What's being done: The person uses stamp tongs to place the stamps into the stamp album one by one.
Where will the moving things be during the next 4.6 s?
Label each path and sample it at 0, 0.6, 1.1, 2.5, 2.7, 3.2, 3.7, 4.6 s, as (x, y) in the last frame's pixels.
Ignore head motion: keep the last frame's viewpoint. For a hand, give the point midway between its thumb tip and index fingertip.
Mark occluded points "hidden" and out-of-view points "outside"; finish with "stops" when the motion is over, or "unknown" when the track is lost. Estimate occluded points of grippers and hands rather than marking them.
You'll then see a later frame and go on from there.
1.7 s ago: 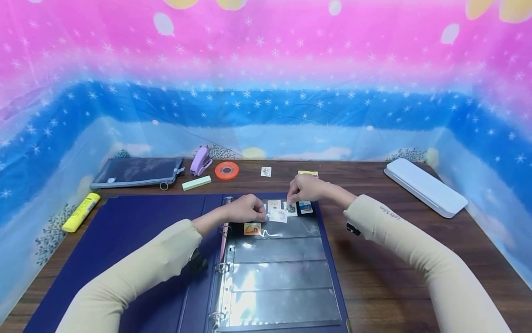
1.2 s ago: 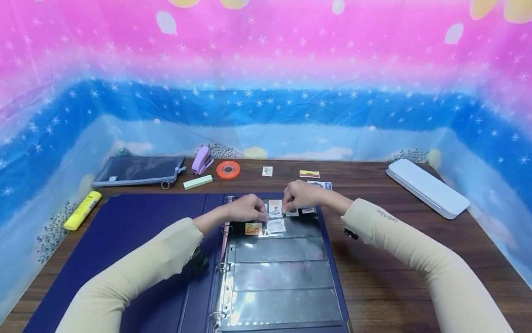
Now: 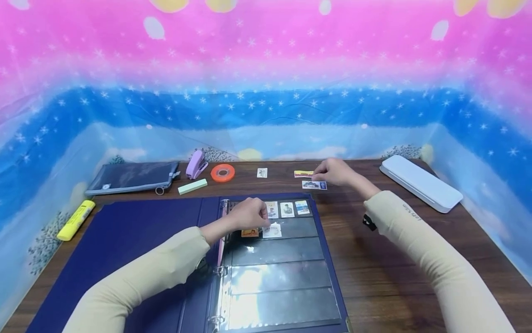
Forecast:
metal stamp tongs: (308, 177) (329, 179) (328, 179) (307, 193) (304, 203) (306, 212) stops
wide blue and white stamp: (314, 185) (314, 185) (315, 187) (293, 200) (291, 211) (294, 220) (295, 224) (296, 226)
right hand: (305, 177) (321, 176) (321, 178) (301, 189) (298, 199) (298, 207) stops

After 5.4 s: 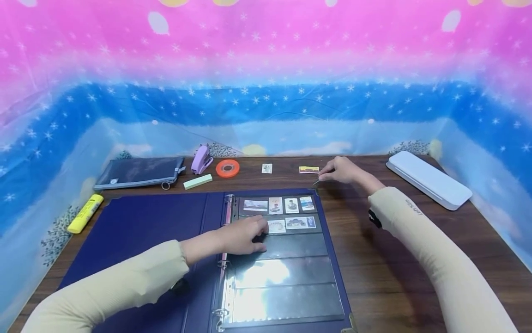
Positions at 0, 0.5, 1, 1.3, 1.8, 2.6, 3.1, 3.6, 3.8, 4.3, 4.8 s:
metal stamp tongs: (318, 181) (323, 165) (321, 170) (319, 171) (318, 172) (291, 209) (277, 228) (278, 220) (276, 223) (270, 235) (270, 217)
yellow and red stamp: (309, 169) (309, 169) (307, 172) (305, 173) (303, 175) (276, 219) (264, 243) (265, 233) (263, 235) (255, 246) (255, 247)
left hand: (262, 238) (261, 243) (261, 243) (262, 242) (257, 243) (247, 234) stops
right hand: (312, 177) (316, 164) (316, 167) (314, 169) (313, 168) (286, 205) (272, 222) (274, 215) (272, 217) (267, 228) (267, 211)

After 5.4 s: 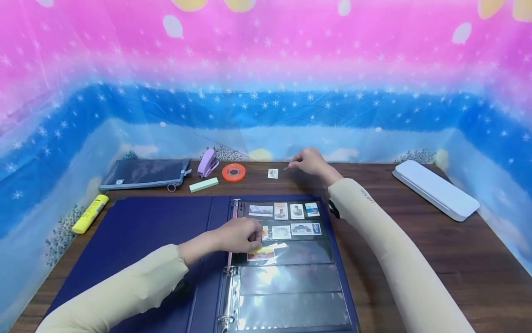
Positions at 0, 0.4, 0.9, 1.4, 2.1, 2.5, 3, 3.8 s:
metal stamp tongs: (287, 168) (281, 166) (281, 171) (279, 174) (297, 200) (297, 216) (295, 226) (299, 238)
small white stamp with green figure: (273, 173) (273, 173) (271, 176) (268, 178) (288, 210) (292, 229) (290, 240) (292, 252)
right hand: (283, 165) (277, 163) (277, 169) (275, 172) (292, 195) (291, 210) (291, 219) (293, 232)

